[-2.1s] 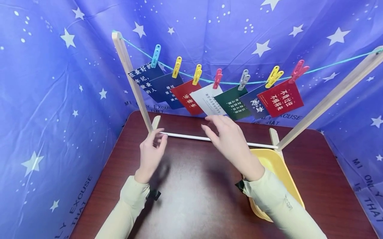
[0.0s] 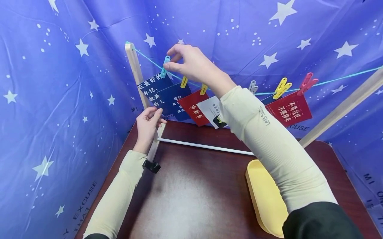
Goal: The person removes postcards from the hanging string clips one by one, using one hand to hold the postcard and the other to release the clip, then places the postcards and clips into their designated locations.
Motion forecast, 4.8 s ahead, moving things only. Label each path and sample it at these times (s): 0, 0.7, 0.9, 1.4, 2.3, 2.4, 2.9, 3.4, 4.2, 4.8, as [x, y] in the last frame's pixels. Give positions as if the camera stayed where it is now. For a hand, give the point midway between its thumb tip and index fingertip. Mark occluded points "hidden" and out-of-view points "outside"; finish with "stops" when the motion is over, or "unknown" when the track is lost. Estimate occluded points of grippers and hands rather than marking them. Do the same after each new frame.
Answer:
blue postcard with large white text: [157, 91] [157, 91] [156, 91] [155, 90] [150, 96] [150, 97] [148, 102] [149, 108] [167, 119] [181, 130]
light blue clothespin: [165, 67] [165, 67] [165, 68] [165, 67] [169, 63] [172, 62] [184, 69] [203, 80] [217, 100] [225, 113]
left hand: [165, 109] [165, 110] [164, 110] [162, 110] [154, 114] [153, 115] [151, 119] [152, 125] [165, 137] [176, 145]
right hand: [170, 60] [171, 60] [171, 61] [173, 57] [178, 56] [180, 56] [194, 63] [214, 77] [227, 100] [234, 115]

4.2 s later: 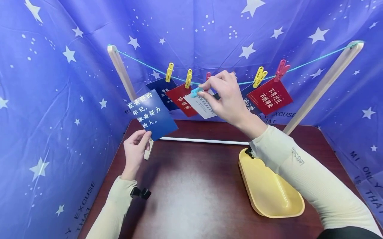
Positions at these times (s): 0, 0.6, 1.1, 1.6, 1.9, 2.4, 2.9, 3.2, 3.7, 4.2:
blue postcard with large white text: [153, 115] [166, 123] [174, 128] [180, 135] [183, 137] [187, 142] [192, 145] [195, 149] [198, 152] [200, 156]
light blue clothespin: [196, 92] [206, 104] [215, 113] [218, 122] [221, 126] [225, 131] [233, 137] [238, 141] [247, 147] [250, 156]
left hand: [155, 133] [165, 140] [171, 145] [176, 151] [178, 153] [183, 157] [187, 160] [189, 162] [192, 166] [194, 169]
right hand: [205, 91] [214, 105] [223, 114] [226, 123] [228, 127] [231, 131] [238, 136] [243, 140] [252, 146] [255, 155]

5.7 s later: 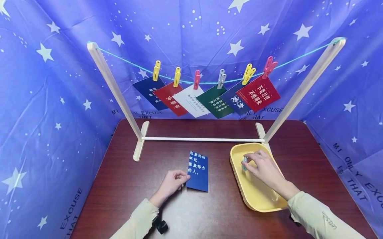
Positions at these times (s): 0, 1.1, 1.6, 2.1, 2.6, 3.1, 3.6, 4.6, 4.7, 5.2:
light blue clothespin: [245, 164] [244, 168] [245, 180] stops
left hand: [194, 179] [192, 184] [191, 185] [190, 185] [190, 185] [190, 185] [191, 186] [189, 186] [188, 185] [184, 178]
right hand: [249, 161] [248, 164] [247, 175] [247, 176] [248, 167] [251, 169] stops

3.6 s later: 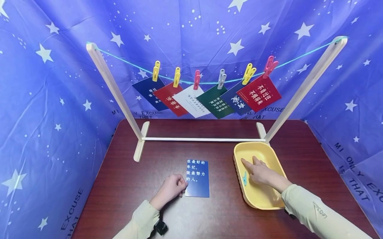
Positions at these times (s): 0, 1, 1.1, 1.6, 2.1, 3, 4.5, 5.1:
left hand: [191, 186] [190, 187] [189, 186] [185, 179] [183, 171] [176, 156] [161, 123] [158, 112]
right hand: [253, 168] [252, 166] [252, 166] [254, 168] [250, 161] [228, 154] [192, 121] [171, 103]

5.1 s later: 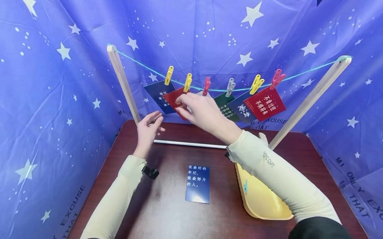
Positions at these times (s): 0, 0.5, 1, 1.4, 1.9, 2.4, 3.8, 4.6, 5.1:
right hand: [182, 106] [171, 85] [172, 65] [174, 68] [175, 68] [175, 68] [176, 70] [178, 70] [180, 69]

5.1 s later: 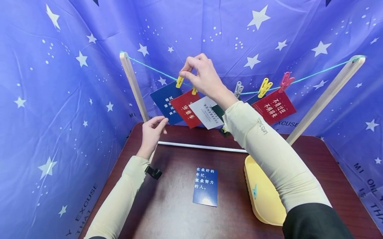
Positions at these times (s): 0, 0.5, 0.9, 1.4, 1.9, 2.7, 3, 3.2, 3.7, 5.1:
blue postcard with small centered text: [167, 102] [164, 104] [161, 107] [159, 112] [164, 114] [171, 124] [173, 126] [175, 128] [179, 132] [189, 138]
yellow clothespin: [180, 80] [182, 78] [184, 78] [187, 76] [189, 77] [196, 86] [201, 90] [202, 94] [210, 102] [225, 122]
left hand: [172, 119] [168, 121] [163, 123] [161, 127] [164, 131] [169, 139] [171, 141] [172, 143] [176, 147] [184, 153]
right hand: [186, 73] [189, 72] [192, 70] [196, 69] [198, 69] [205, 81] [208, 86] [210, 91] [218, 100] [232, 122]

